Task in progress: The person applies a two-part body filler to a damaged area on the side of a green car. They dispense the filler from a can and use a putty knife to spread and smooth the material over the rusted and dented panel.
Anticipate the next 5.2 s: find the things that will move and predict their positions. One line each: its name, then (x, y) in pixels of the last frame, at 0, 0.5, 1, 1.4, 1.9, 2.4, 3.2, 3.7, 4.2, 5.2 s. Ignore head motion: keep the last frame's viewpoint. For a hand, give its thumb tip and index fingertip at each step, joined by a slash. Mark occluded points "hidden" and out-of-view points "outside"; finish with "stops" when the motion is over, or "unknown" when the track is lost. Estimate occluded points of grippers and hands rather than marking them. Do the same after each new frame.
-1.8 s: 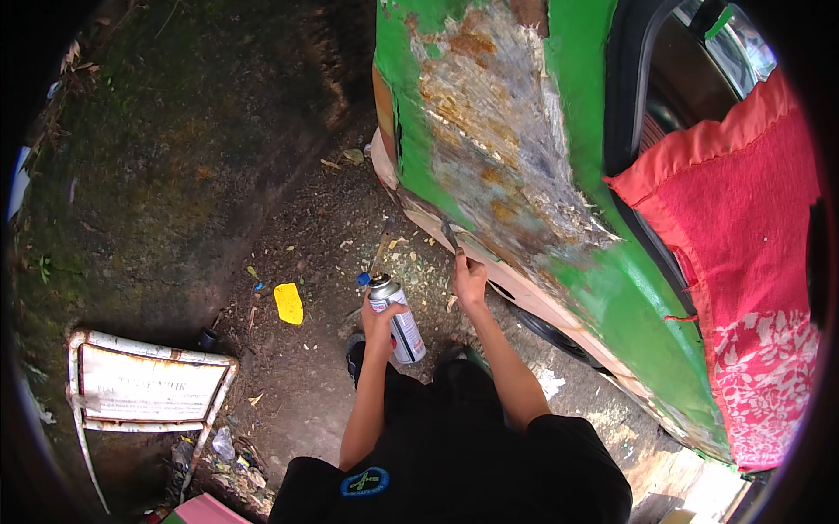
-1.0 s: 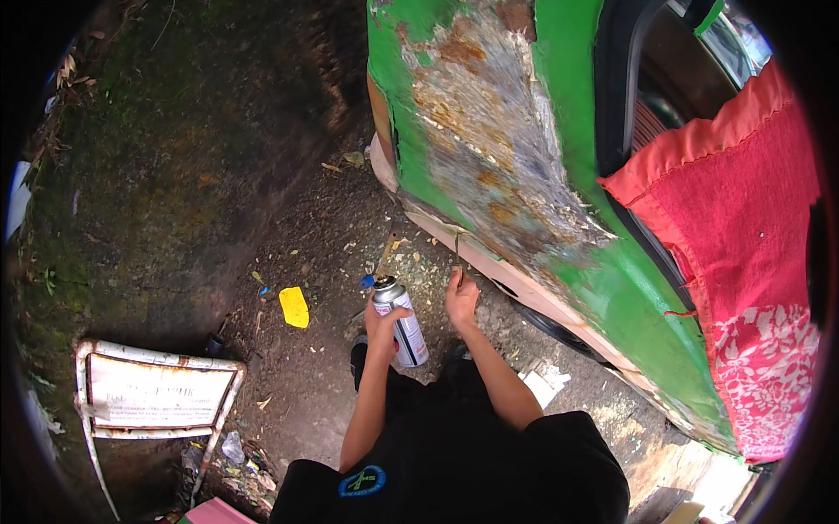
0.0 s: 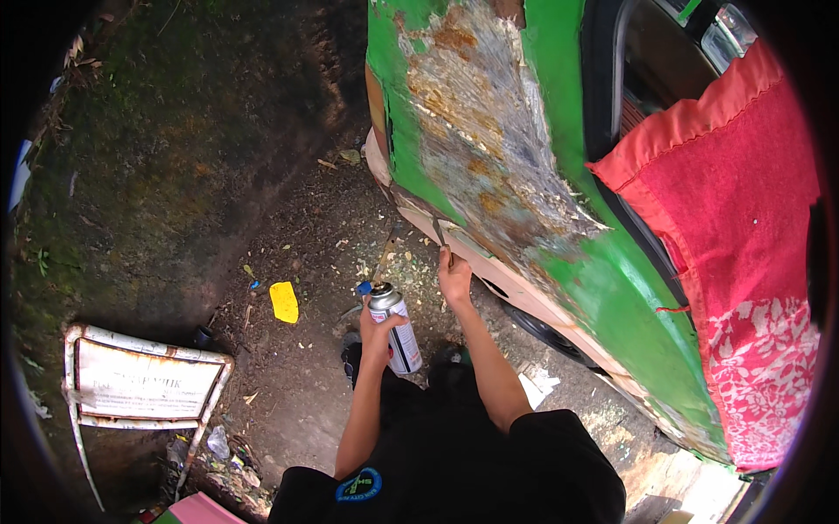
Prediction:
butane canister with torch head: (392, 321) (382, 325) (381, 323) (384, 325) (383, 328) (405, 326) (415, 315) (414, 314) (416, 313) (387, 318)
metal putty knife: (442, 238) (436, 240) (448, 247) (441, 237) (419, 229) (467, 264) (462, 262) (465, 261) (460, 258) (440, 236)
left hand: (402, 318)/(390, 297) (392, 323)/(380, 300) (389, 323)/(378, 300) (394, 326)/(383, 304) (395, 330)/(383, 306) (417, 326)/(409, 303) (427, 308)/(421, 292) (427, 307)/(422, 292) (427, 307)/(422, 290) (398, 314)/(383, 293)
right hand: (443, 250)/(444, 258) (436, 248)/(439, 264) (446, 255)/(447, 268) (443, 254)/(446, 262) (416, 233)/(420, 244) (466, 279)/(462, 294) (464, 272)/(459, 291) (467, 269)/(461, 288) (462, 268)/(457, 286) (441, 244)/(445, 259)

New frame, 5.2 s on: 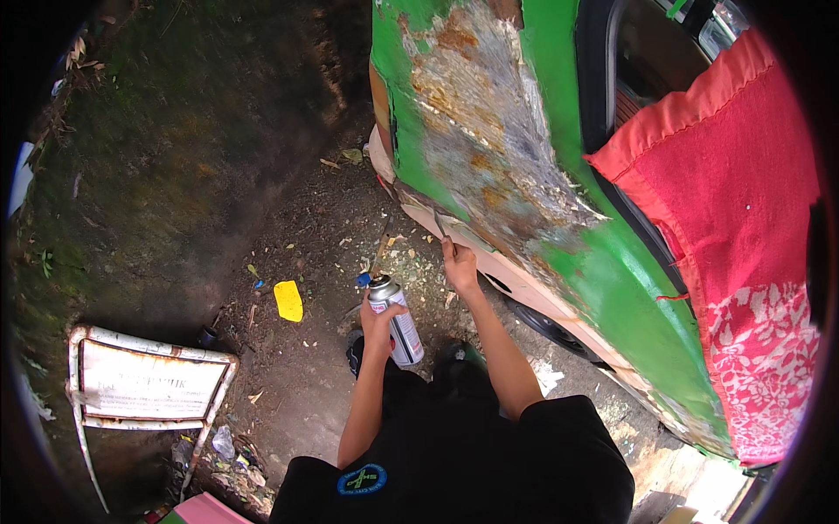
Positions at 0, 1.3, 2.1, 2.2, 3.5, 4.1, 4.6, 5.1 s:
butane canister with torch head: (392, 313) (400, 312) (392, 319) (395, 318) (389, 317) (378, 323) (368, 313) (383, 293)
metal putty knife: (443, 232) (465, 237) (458, 253) (460, 253) (440, 231) (450, 244) (444, 243) (452, 253)
left hand: (403, 309)/(388, 288) (412, 308)/(400, 286) (402, 313)/(392, 293) (404, 315)/(395, 293) (400, 317)/(389, 293) (390, 323)/(379, 302) (381, 315)/(373, 289) (395, 291)/(392, 272)
right hand: (444, 240)/(448, 255) (465, 237)/(468, 254) (459, 260)/(460, 280) (461, 260)/(463, 280) (438, 237)/(443, 251) (449, 251)/(450, 267) (443, 251)/(445, 270) (451, 267)/(450, 286)

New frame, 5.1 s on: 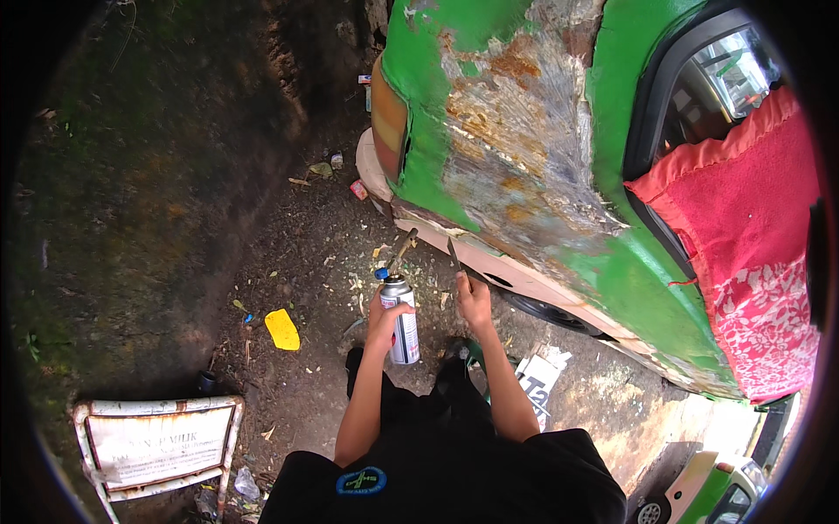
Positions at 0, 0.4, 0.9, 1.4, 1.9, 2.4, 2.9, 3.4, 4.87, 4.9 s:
butane canister with torch head: (399, 313) (402, 312) (409, 318) (400, 313) (388, 311) (345, 311) (363, 315) (374, 317) (345, 342) (345, 342)
metal putty knife: (456, 261) (455, 260) (461, 269) (452, 269) (445, 247) (432, 242) (442, 246) (444, 245) (418, 227) (415, 225)
left hand: (411, 310)/(403, 290) (414, 308)/(404, 290) (422, 313)/(410, 295) (412, 308)/(404, 291) (398, 310)/(390, 289) (355, 308)/(340, 289) (373, 316)/(360, 294) (384, 317)/(373, 294) (353, 342)/(337, 324) (355, 342)/(340, 324)
right hand: (459, 275)/(459, 293) (456, 272)/(454, 289) (463, 280)/(462, 295) (457, 279)/(454, 299) (451, 256)/(447, 273) (436, 250)/(438, 266) (447, 255)/(446, 268) (452, 256)/(451, 268) (419, 235)/(423, 244) (418, 233)/(422, 244)

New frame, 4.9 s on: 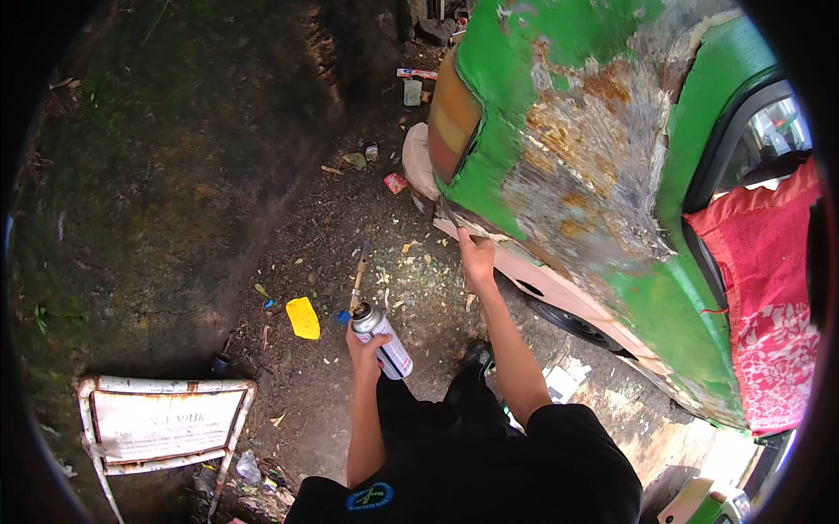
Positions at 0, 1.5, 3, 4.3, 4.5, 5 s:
butane canister with torch head: (376, 335) (400, 337) (393, 330) (403, 331) (406, 328) (391, 320)
metal putty knife: (455, 221) (452, 211) (439, 215) (444, 208) (442, 200) (426, 230)
left hand: (387, 336)/(372, 317) (411, 339)/(399, 316) (404, 331)/(391, 310) (416, 332)/(402, 309) (419, 329)/(405, 306) (404, 320)/(390, 295)
right hand: (458, 230)/(460, 242) (453, 210)/(460, 235) (441, 215)/(452, 230) (442, 208)/(451, 227) (439, 201)/(448, 223) (426, 232)/(435, 249)

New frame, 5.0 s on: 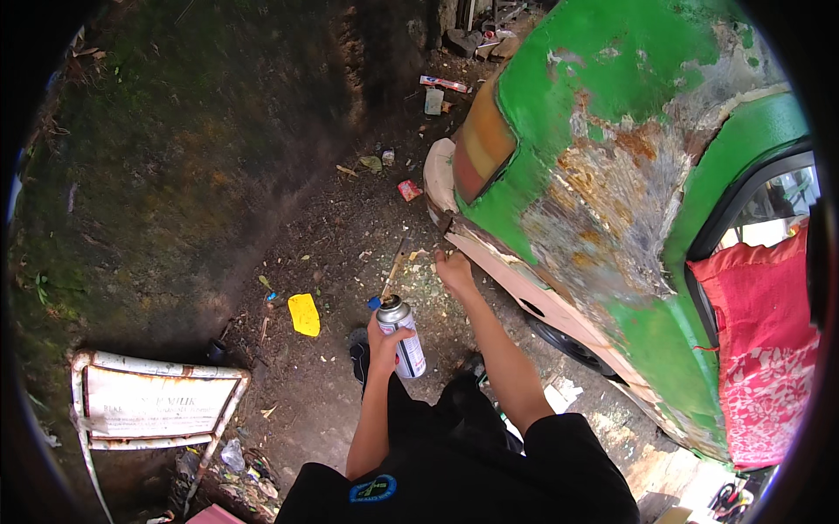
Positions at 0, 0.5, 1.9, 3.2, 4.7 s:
butane canister with torch head: (399, 331) (410, 347) (484, 358) (481, 350) (474, 353)
metal putty knife: (439, 246) (503, 319) (536, 312) (532, 295) (532, 284)
left hand: (411, 333)/(399, 308) (422, 350)/(412, 326) (500, 355)/(490, 336) (494, 346)/(488, 329) (487, 352)/(478, 329)
right hand: (440, 249)/(446, 266) (494, 316)/(493, 337) (539, 321)/(536, 337) (536, 301)/(534, 322) (530, 288)/(536, 296)

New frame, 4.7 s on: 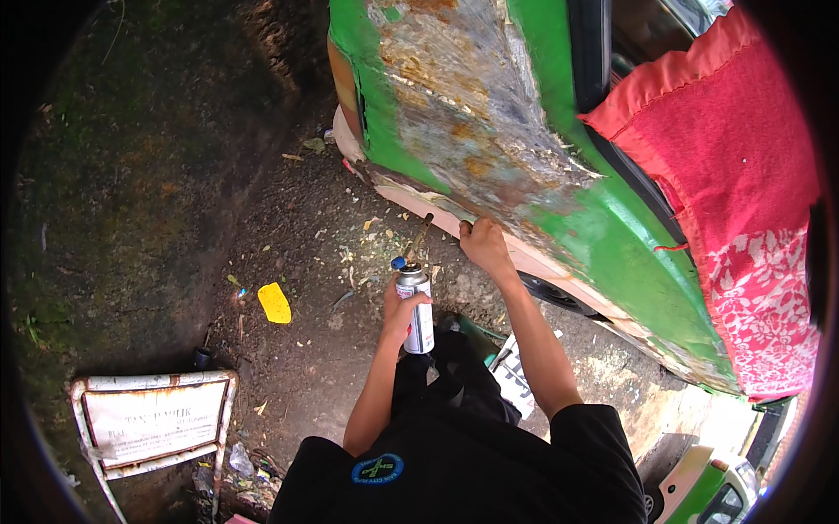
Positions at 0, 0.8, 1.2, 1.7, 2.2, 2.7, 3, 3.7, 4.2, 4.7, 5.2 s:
butane canister with torch head: (414, 303) (380, 305) (372, 304) (374, 301) (381, 305) (383, 303) (380, 306) (382, 303) (384, 305) (388, 302) (391, 316)
left hand: (426, 299)/(415, 277) (392, 302)/(375, 280) (387, 295)/(358, 285) (392, 289)/(356, 285) (399, 298)/(366, 286) (401, 294)/(370, 283) (399, 297)/(369, 287) (401, 295)/(371, 285) (403, 297)/(372, 285) (406, 295)/(377, 283) (412, 309)/(382, 295)
right hand: (462, 225)/(473, 233) (467, 228)/(475, 248) (469, 227)/(479, 248) (469, 222)/(482, 242) (449, 227)/(459, 244) (452, 211)/(466, 223) (452, 217)/(465, 234) (464, 221)/(474, 244) (463, 220)/(474, 239) (460, 216)/(471, 229) (459, 232)/(466, 248)

